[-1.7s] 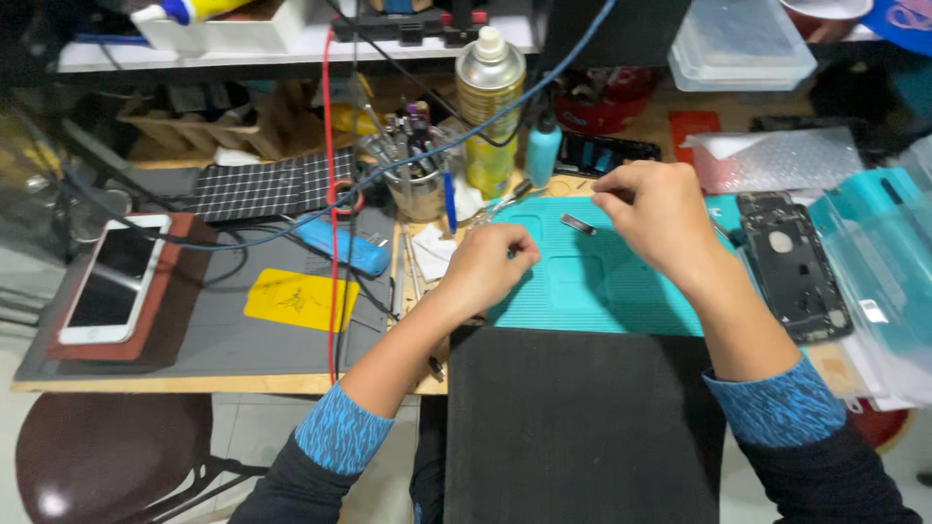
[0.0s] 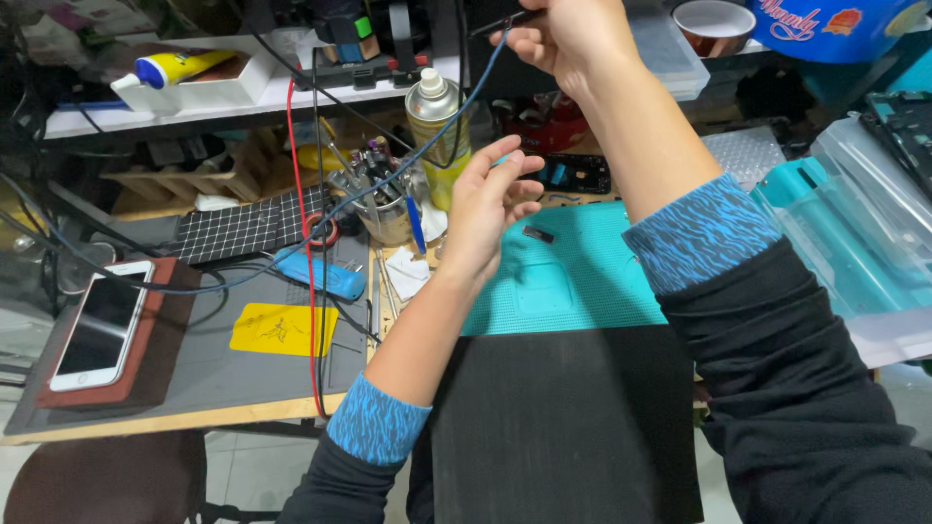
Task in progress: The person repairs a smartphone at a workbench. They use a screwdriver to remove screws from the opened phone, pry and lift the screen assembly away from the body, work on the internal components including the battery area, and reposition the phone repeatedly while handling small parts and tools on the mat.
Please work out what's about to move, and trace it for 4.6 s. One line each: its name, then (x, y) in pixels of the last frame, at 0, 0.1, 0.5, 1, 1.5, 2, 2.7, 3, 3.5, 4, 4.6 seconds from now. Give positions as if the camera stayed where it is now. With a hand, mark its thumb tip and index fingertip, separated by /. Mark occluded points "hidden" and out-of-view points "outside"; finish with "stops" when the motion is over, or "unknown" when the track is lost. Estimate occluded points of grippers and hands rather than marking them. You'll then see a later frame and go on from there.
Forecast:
black smartphone with hinged-open screen: hidden (505, 19) (550, 73) (496, 237) (472, 249) (464, 262) (446, 254) (462, 241) (458, 244) (351, 269) (355, 263)
bronze screwdriver with blue band: hidden hidden hidden hidden (613, 264) (613, 264) (613, 264) (613, 257) (613, 247) (500, 218) (465, 228)
blue braided charging cable: hidden (329, 217) (339, 292) (319, 344) (293, 351) (277, 340) (271, 333) (279, 333) (281, 344) (243, 360) (244, 364)
left hand: (521, 139)/(524, 124) (514, 138)/(520, 126) (466, 106)/(550, 105) (443, 209)/(524, 218) (437, 233)/(498, 230) (398, 241)/(450, 230) (376, 222)/(432, 220) (400, 209)/(447, 209) (398, 208)/(445, 216) (280, 250)/(322, 239) (285, 245)/(328, 242)

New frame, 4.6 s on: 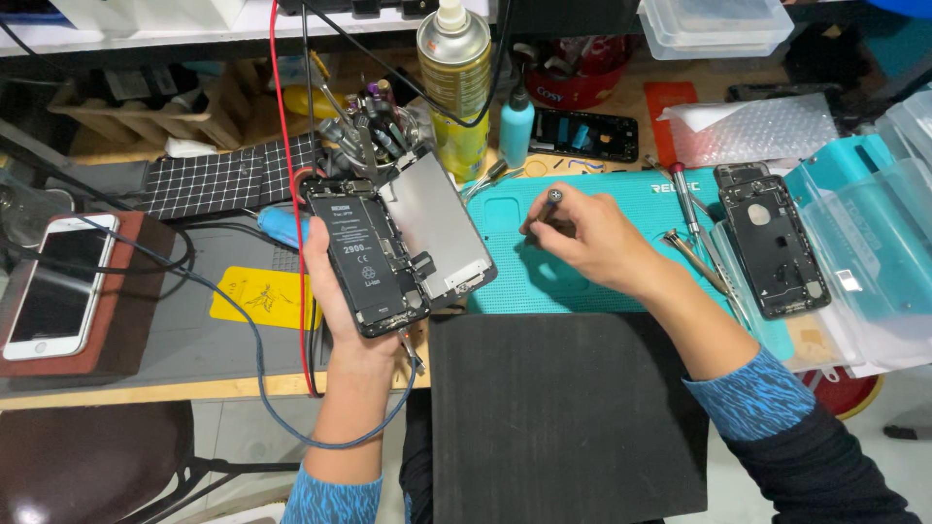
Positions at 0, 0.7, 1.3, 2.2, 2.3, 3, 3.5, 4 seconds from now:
left hand: (313, 220)/(366, 218) (312, 220)/(365, 210) (315, 217)/(371, 206) (318, 220)/(375, 212) (320, 218)/(376, 210) (325, 219)/(386, 207) stops

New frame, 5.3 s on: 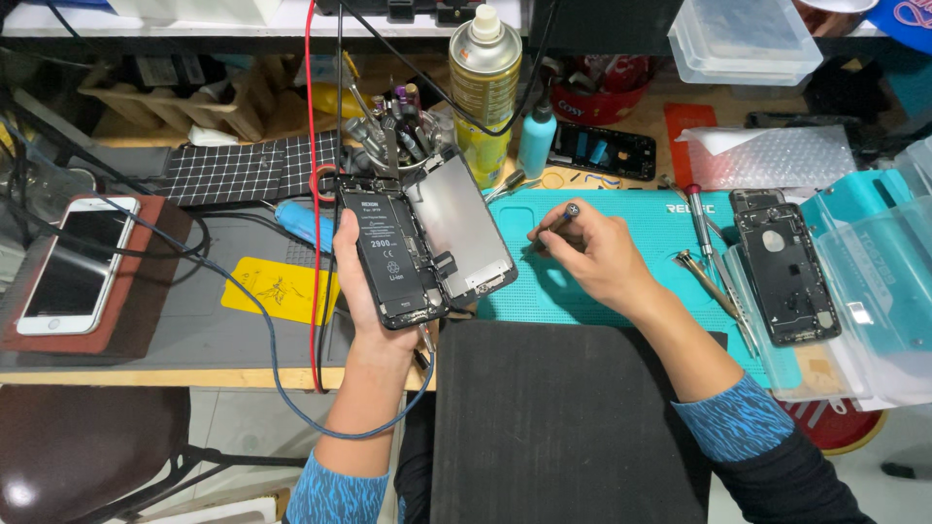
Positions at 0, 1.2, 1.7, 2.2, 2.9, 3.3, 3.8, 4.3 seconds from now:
black smartphone with hinged-open screen: (424, 243) (497, 285) (508, 289) stops
bronze screwdriver with blue band: (556, 226) (564, 206) (563, 210) (554, 215) stops
blue braided charging cable: (272, 341) (281, 349) stops
left hand: (346, 210)/(401, 207) (433, 265)/(483, 257) (466, 277)/(511, 264) (462, 274)/(512, 265) (462, 274)/(513, 260) (467, 274)/(517, 263) stops
right hand: (546, 233)/(546, 229) (557, 212)/(558, 190) (553, 217)/(558, 198) (545, 219)/(553, 203) (542, 221)/(549, 208) stops

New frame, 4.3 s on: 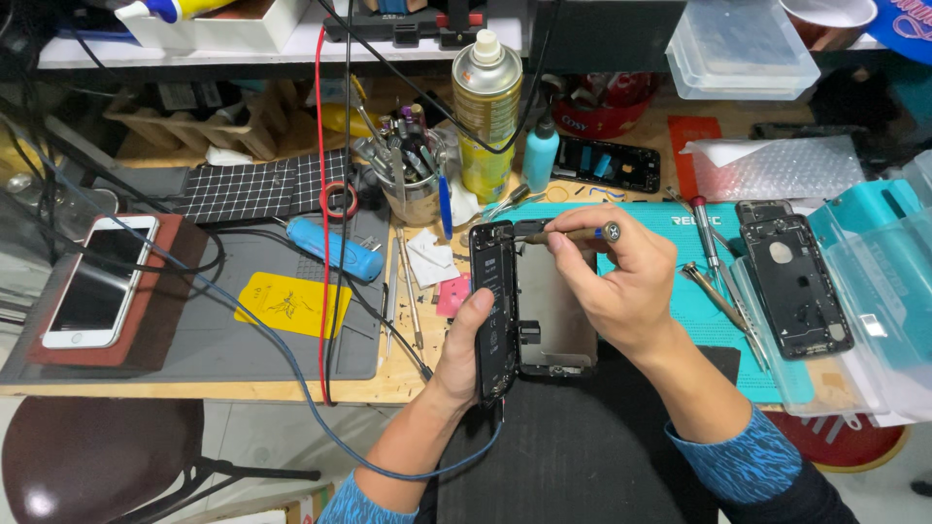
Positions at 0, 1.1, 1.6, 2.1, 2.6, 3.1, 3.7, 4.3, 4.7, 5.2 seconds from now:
black smartphone with hinged-open screen: (524, 306) (522, 305) (508, 289) (486, 278) (478, 277) stops
bronze screwdriver with blue band: (565, 234) (565, 236) (582, 262) (599, 284) (606, 348) (582, 462) (573, 470) (580, 505) outside outside
blue braided charging cable: (296, 370) (294, 370) (300, 362) (302, 349) (302, 349) (311, 345) (309, 344) stops
left hand: (484, 291)/(529, 274) (479, 294)/(527, 280) (444, 263)/(495, 265) (421, 255)/(464, 254) (411, 253)/(451, 256) (410, 250)/(450, 251) stops
right hand: (554, 236)/(560, 227) (552, 236)/(559, 226) (570, 266)/(574, 253) (592, 281)/(600, 274) (592, 350)/(597, 349) (582, 489)/(583, 481) (573, 495)/(572, 491) (598, 523)/(574, 514) outside/(580, 520) outside/(576, 512)

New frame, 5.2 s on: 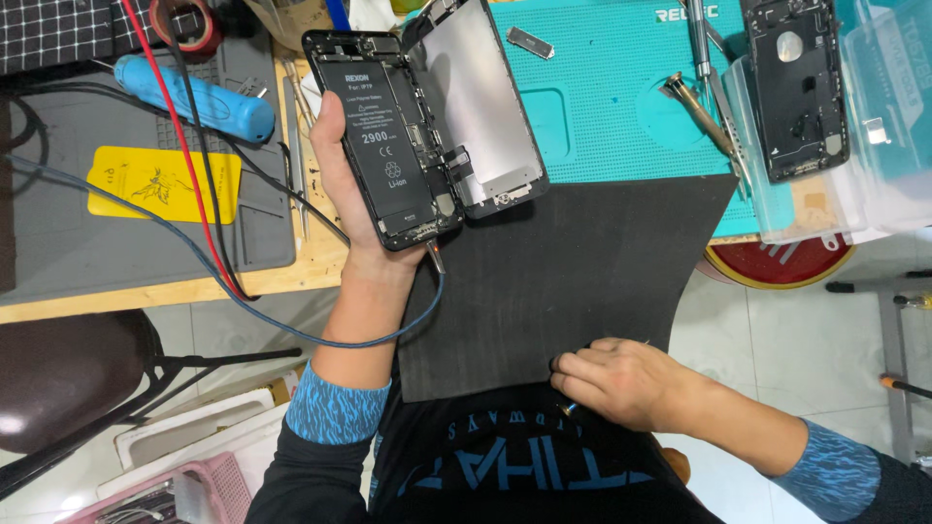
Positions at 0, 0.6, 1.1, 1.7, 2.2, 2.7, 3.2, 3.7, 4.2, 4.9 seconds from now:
bronze screwdriver with blue band: (565, 396) (571, 380) (564, 391) (570, 392) (569, 394) (593, 346) (583, 364) (580, 389) (599, 340) (548, 84)
blue braided charging cable: (192, 250) (201, 246) (204, 245) (195, 243) (194, 239) (203, 239) (216, 240) (215, 234) (192, 236) (182, 223)
left hand: (325, 95)/(387, 92) (324, 98)/(387, 95) (324, 99)/(384, 97) (324, 98)/(389, 89) (328, 98)/(388, 84) (325, 98)/(384, 87) (325, 98)/(384, 87) (331, 92)/(394, 83) (319, 103)/(388, 91) (307, 108)/(368, 91)
right hand: (575, 392)/(561, 381) (578, 389)/(566, 377) (566, 391)/(561, 378) (582, 385)/(567, 368) (581, 395)/(568, 373) (573, 354)/(574, 345) (586, 389)/(565, 370) (575, 389)/(565, 372) (599, 347)/(593, 333) (539, 95)/(541, 86)

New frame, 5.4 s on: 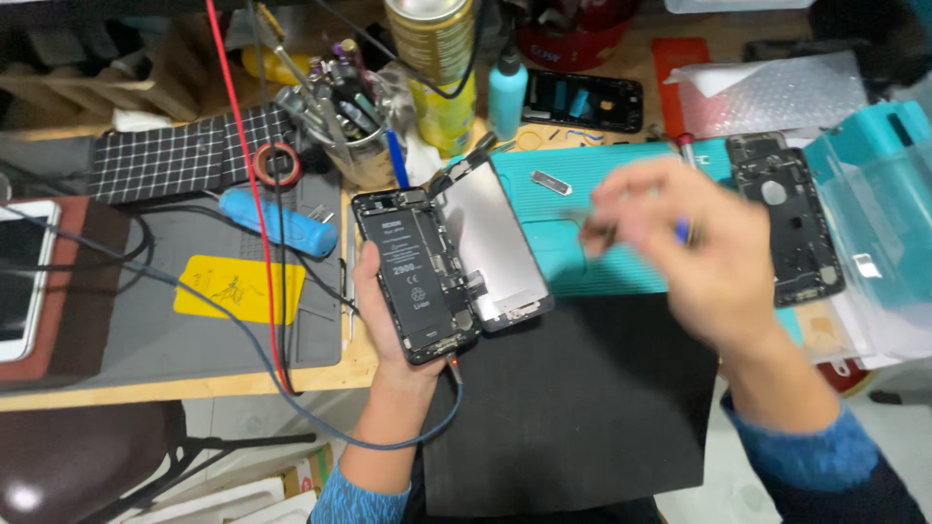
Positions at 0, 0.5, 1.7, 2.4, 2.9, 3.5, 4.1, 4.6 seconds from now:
bronze screwdriver with blue band: (633, 224) (511, 356) (548, 349) (631, 174) (606, 192) stops
blue braided charging cable: (245, 329) (249, 346) (253, 346) (255, 346) (255, 333) stops
right hand: (624, 232)/(605, 222) (522, 380)/(504, 361) (542, 365)/(537, 340) (610, 185)/(619, 167) (582, 211)/(593, 200) stops

